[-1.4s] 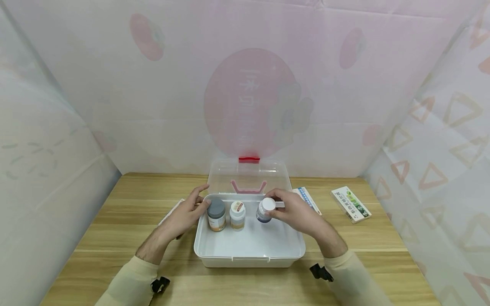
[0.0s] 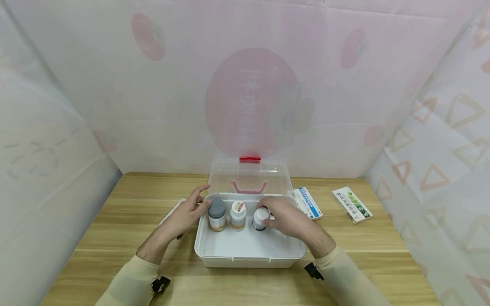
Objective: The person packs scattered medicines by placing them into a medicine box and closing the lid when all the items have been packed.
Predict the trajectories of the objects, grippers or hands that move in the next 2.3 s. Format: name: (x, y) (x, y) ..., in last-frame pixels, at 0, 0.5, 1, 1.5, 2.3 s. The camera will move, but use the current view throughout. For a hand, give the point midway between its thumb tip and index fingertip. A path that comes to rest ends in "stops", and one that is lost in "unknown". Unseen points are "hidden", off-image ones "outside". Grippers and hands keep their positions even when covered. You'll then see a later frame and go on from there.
right hand: (254, 217) (257, 210) (264, 202) (277, 193) (291, 189)

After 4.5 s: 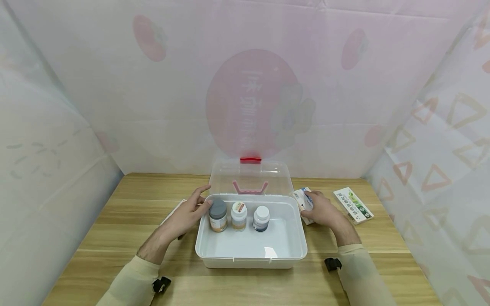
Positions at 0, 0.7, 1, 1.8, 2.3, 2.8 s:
blue and white medicine carton: (305, 203) (309, 197) (310, 194) (308, 183) (302, 181) (291, 185)
right hand: (297, 202) (303, 195) (304, 192) (302, 183) (297, 182) (288, 186)

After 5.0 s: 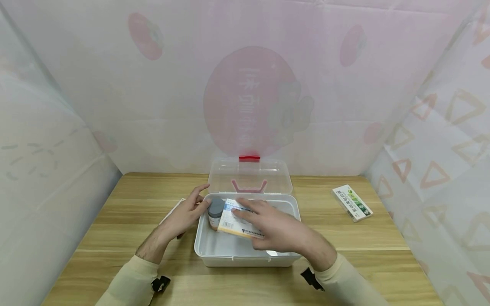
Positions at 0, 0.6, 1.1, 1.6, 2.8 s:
blue and white medicine carton: hidden (229, 227) (225, 231) (223, 234) (231, 244)

